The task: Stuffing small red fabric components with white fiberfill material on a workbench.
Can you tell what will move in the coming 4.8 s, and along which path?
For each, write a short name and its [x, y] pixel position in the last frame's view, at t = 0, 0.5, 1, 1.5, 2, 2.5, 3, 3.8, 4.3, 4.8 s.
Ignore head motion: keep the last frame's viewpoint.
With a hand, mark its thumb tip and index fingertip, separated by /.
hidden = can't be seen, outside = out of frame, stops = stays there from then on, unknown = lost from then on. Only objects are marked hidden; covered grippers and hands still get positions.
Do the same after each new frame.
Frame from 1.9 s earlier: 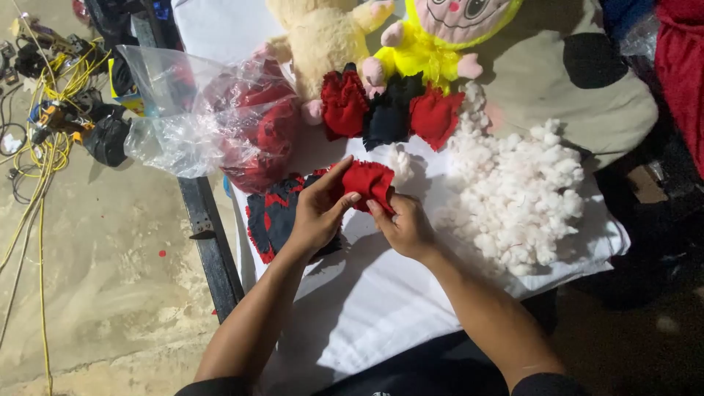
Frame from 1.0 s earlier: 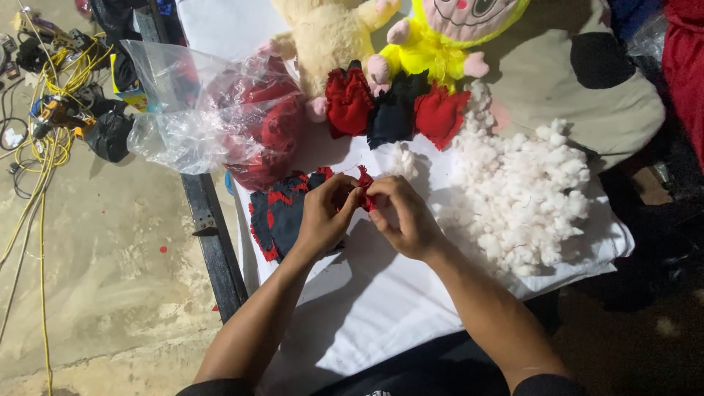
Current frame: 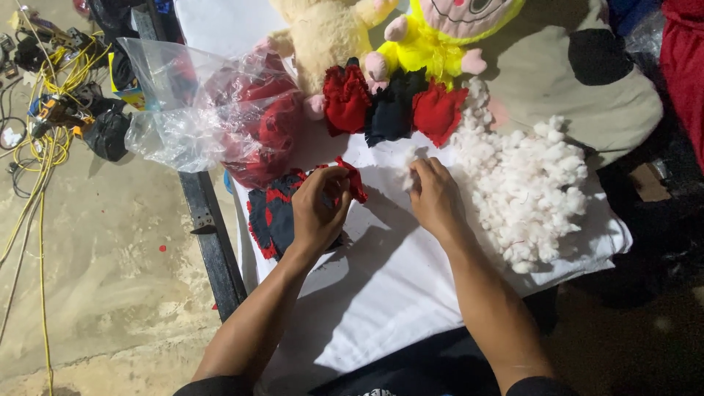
small red fabric pouch: [352, 181] [354, 182] [353, 183] [352, 184] [358, 184] [356, 178] [359, 179] [362, 178] [364, 181] [371, 190]
left hand: [346, 182]/[346, 174] [349, 185]/[350, 174] [349, 187]/[348, 173] [351, 187]/[351, 174] [357, 185]/[353, 170] [367, 189]/[363, 185] [365, 191]/[366, 187] [360, 185]/[357, 180] [370, 198]/[357, 158] [368, 195]/[359, 170]
right hand: [417, 191]/[413, 175] [383, 189]/[383, 158] [404, 176]/[399, 174] [413, 177]/[422, 175] [430, 175]/[423, 178] [372, 195]/[372, 188] [373, 192]/[379, 200] [376, 197]/[378, 201] [366, 203]/[379, 188] [356, 203]/[367, 209]

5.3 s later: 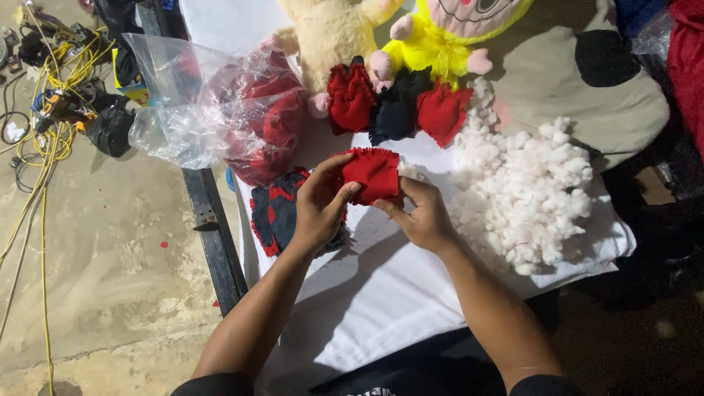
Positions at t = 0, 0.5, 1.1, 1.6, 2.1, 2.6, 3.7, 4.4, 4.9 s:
small red fabric pouch: [371, 177] [370, 180] [378, 179] [378, 184] [379, 182] [376, 183] [355, 180] stops
left hand: [360, 182]/[350, 154] [358, 184]/[351, 153] [367, 190]/[361, 159] [368, 194]/[361, 163] [367, 194]/[360, 162] [360, 192]/[353, 162] [372, 192]/[355, 201] [358, 195]/[352, 197] [355, 196]/[350, 195]
right hand: [376, 199]/[386, 200] [374, 202]/[385, 209] [383, 199]/[394, 219] [390, 206]/[399, 223] [378, 197]/[389, 219] [380, 205]/[390, 228] [366, 217]/[375, 214] [378, 203]/[379, 195] [395, 181]/[394, 158]

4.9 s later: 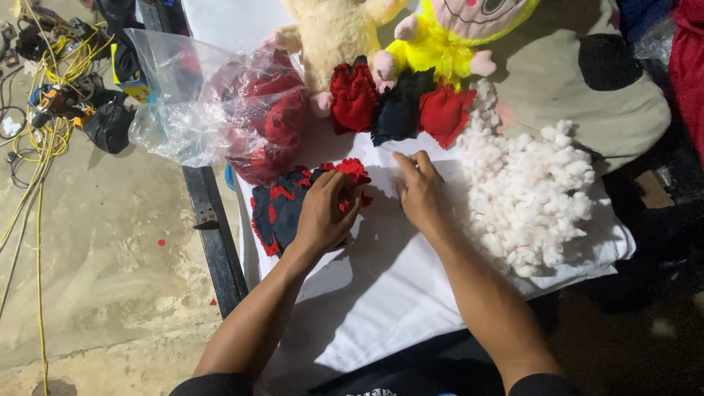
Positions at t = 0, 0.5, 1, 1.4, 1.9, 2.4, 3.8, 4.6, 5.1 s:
small red fabric pouch: [353, 178] [352, 179] [356, 180] [353, 180] [361, 182] [366, 184] [369, 188] [369, 196] [365, 200]
small clump of white fiberfill: [405, 173] [422, 175] [405, 164] [414, 151] stops
left hand: [358, 195]/[353, 194] [358, 193]/[353, 192] [356, 190]/[352, 184] [353, 191]/[365, 195] [364, 194]/[362, 178] [371, 198]/[371, 178] [361, 190]/[366, 176] [353, 184]/[356, 178] [354, 188]/[359, 186]
right hand: [397, 181]/[397, 158] [425, 182]/[426, 177] [430, 186]/[418, 174] [434, 189]/[427, 171] [381, 185]/[381, 183] [387, 197]/[386, 178] [389, 184]/[413, 176] [370, 209]/[374, 191] [359, 220]/[373, 217]

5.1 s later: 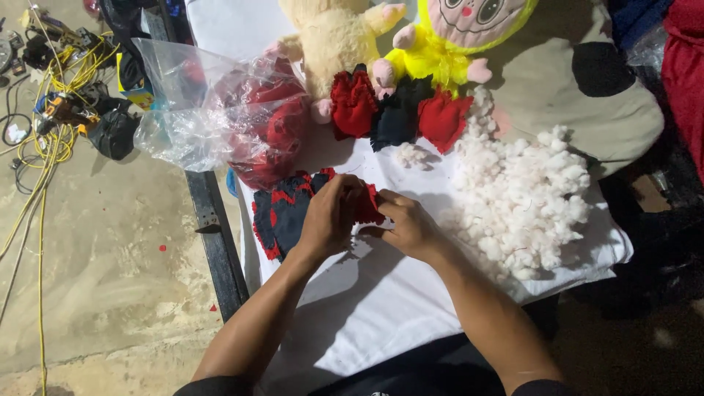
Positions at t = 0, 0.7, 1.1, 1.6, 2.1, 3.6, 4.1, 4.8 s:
small red fabric pouch: [365, 204] [368, 206] [373, 221] [370, 214] [372, 212] [361, 193] stops
left hand: [354, 192]/[359, 190] [356, 190]/[362, 187] [368, 206]/[376, 205] [361, 198]/[366, 195] [368, 198]/[370, 192] [356, 190]/[354, 198] stops
right hand: [359, 223]/[373, 221] [379, 225]/[380, 218] [386, 234]/[403, 244] [374, 229]/[393, 236] [383, 229]/[392, 238] [397, 181]/[403, 148] [408, 178]/[413, 168] [425, 171]/[441, 163]

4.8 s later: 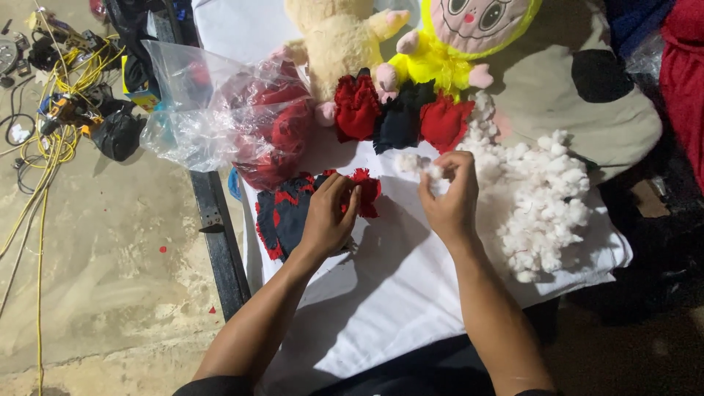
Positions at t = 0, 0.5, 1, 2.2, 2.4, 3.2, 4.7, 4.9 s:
small red fabric pouch: [365, 192] [367, 194] [378, 203] [366, 217] [366, 213] [367, 204] [369, 223] [367, 210]
left hand: [357, 186]/[357, 195] [367, 196]/[365, 202] [384, 218]/[375, 220] [362, 191]/[368, 196] [356, 187]/[361, 190] [355, 184]/[352, 179] [366, 199]/[368, 204] [363, 191]/[360, 187]
right hand: [427, 173]/[442, 166] [373, 193]/[380, 192] [389, 203]/[384, 184] [376, 224]/[388, 234] [373, 225]/[370, 220] [366, 218]/[376, 214] [378, 233]/[387, 242] [379, 222]/[383, 230]

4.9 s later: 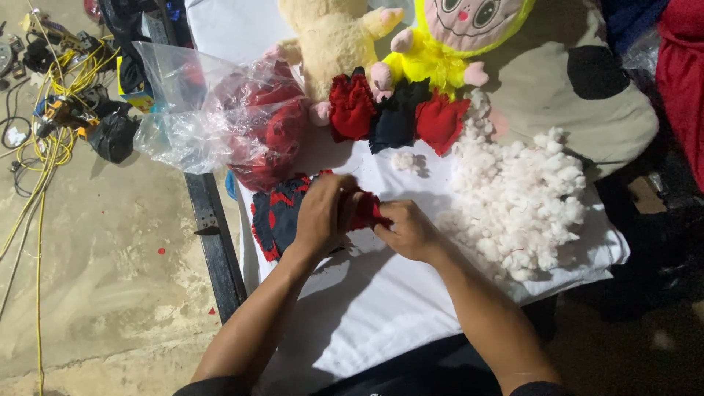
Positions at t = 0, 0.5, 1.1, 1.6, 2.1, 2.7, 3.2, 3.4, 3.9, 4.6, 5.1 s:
small red fabric pouch: [363, 210] [354, 196] [356, 200] [352, 195] [353, 191] [354, 191] [353, 190] [353, 190] [359, 193] [360, 194] [365, 199]
small clump of white fiberfill: [405, 161] [405, 161] [405, 161] [403, 163] [407, 172] [413, 173] [416, 192] [419, 191] [416, 170] stops
left hand: [359, 191]/[356, 187] [368, 197]/[354, 204] [358, 205]/[353, 206] [349, 189]/[348, 192] [351, 189]/[348, 192] [351, 189]/[349, 192] [351, 189]/[348, 192] [350, 190]/[348, 192] [358, 194]/[354, 195] [363, 200]/[364, 199] [359, 201]/[362, 196]
right hand: [376, 221]/[380, 230] [367, 216]/[375, 219] [364, 216]/[364, 213] [403, 180]/[407, 153] [412, 175]/[409, 168] [417, 183]/[415, 170] [429, 193]/[420, 191] [434, 197]/[426, 201] [451, 188]/[450, 168] [369, 202]/[375, 203] [380, 218]/[367, 194]

